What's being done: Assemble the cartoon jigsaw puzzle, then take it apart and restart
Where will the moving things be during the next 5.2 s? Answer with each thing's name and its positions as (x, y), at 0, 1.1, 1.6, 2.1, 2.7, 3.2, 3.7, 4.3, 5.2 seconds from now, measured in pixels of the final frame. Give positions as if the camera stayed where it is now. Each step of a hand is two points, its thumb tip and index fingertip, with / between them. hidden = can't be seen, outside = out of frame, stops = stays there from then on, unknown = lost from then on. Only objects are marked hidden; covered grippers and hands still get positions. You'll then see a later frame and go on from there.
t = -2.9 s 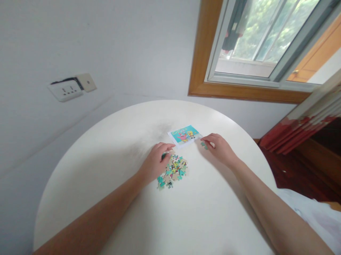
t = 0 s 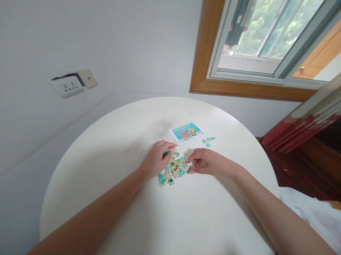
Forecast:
teal jigsaw piece: (189, 168) (200, 141) hidden hidden hidden hidden hidden (199, 142) (199, 142)
left hand: (171, 151)/(176, 147) (171, 151)/(177, 147) (165, 150)/(175, 146) (169, 150)/(175, 145) (174, 154)/(179, 151) (169, 154)/(173, 154) stops
right hand: (190, 174)/(188, 167) (206, 143)/(200, 141) (199, 147)/(192, 145) (187, 156)/(180, 150) (186, 159)/(182, 156) (189, 158)/(186, 158) (190, 158)/(181, 158) (190, 165)/(187, 165) (187, 174)/(188, 172)

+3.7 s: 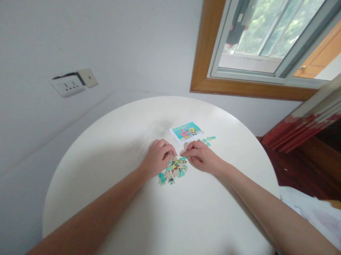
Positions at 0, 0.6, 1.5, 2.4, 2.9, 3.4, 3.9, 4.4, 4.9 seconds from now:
teal and beige jigsaw piece: hidden hidden (187, 169) (204, 143) (204, 144) stops
teal jigsaw piece: hidden hidden hidden hidden hidden hidden (182, 171) (195, 151) (214, 143)
right hand: (191, 157)/(181, 157) (190, 164)/(187, 164) (188, 173)/(188, 171) (207, 144)/(204, 143) (197, 152)/(193, 152) (186, 168)/(181, 166) (184, 176)/(182, 173) (198, 153)/(194, 155) (218, 146)/(215, 146)

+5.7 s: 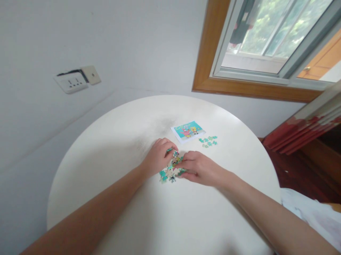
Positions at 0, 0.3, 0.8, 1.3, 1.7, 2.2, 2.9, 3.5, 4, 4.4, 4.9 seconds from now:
multicolored jigsaw piece: hidden (176, 173) (203, 143) (219, 146) (218, 146) stops
teal jigsaw piece: hidden hidden hidden hidden hidden hidden (186, 168) (185, 171) (205, 148) (212, 146) hidden
right hand: (179, 179)/(173, 172) (177, 178)/(175, 174) (202, 143)/(201, 147) (221, 146)/(220, 147) (221, 147)/(220, 147) (213, 146)/(212, 145) (188, 172)/(185, 169) (188, 174)/(187, 174) (210, 151)/(206, 151) (216, 148)/(213, 148) (202, 155)/(197, 155)

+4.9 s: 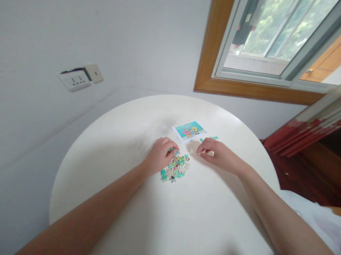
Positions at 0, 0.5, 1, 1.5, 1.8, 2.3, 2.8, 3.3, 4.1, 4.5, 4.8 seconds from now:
teal jigsaw piece: (187, 166) (193, 158) (209, 150) stops
teal jigsaw piece: hidden hidden hidden hidden hidden hidden (176, 177) (205, 149) (206, 150) stops
right hand: (202, 154)/(198, 155) (196, 158)/(193, 163) (211, 150)/(211, 151) (210, 150)/(207, 148) (182, 175)/(177, 175) (178, 177)/(173, 173) (176, 184)/(175, 177) (206, 152)/(205, 151) (191, 169)/(186, 169) (187, 175)/(181, 172) (184, 170)/(180, 171)

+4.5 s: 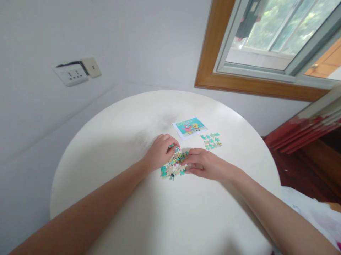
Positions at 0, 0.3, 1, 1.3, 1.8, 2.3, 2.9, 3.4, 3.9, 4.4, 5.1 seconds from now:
multicolored jigsaw piece: hidden hidden hidden (176, 171) (189, 149) (204, 136) hidden hidden hidden (202, 142) (202, 142)
left hand: (174, 147)/(178, 148) (174, 147)/(178, 148) (173, 147)/(179, 148) (174, 147)/(178, 148) (174, 147)/(179, 148) (174, 147)/(179, 148) (174, 146)/(178, 146) (169, 146)/(171, 143) (162, 156)/(167, 148) stops
right hand: (188, 171)/(182, 168) (185, 167)/(181, 167) (187, 171)/(184, 172) (179, 177)/(176, 172) (192, 149)/(189, 152) (207, 137)/(205, 137) (201, 144)/(196, 144) (191, 160)/(188, 159) (192, 158)/(186, 159) (176, 178)/(169, 171) (170, 185)/(167, 175)

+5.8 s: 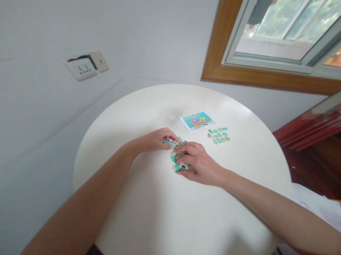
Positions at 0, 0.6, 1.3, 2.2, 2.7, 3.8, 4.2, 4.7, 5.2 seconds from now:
pale green jigsaw piece: hidden (177, 169) (177, 169) (175, 170) (205, 134) (210, 135) (210, 135) (210, 135) hidden
teal jigsaw piece: hidden hidden hidden hidden (175, 161) (175, 161) (175, 161) (173, 162) (209, 131)
right hand: (179, 175)/(177, 166) (178, 176)/(177, 166) (178, 172)/(176, 168) (176, 174)/(177, 168) (206, 134)/(205, 134) (180, 162)/(176, 157) (170, 167)/(174, 157) (172, 167)/(172, 161) (209, 132)/(208, 131)

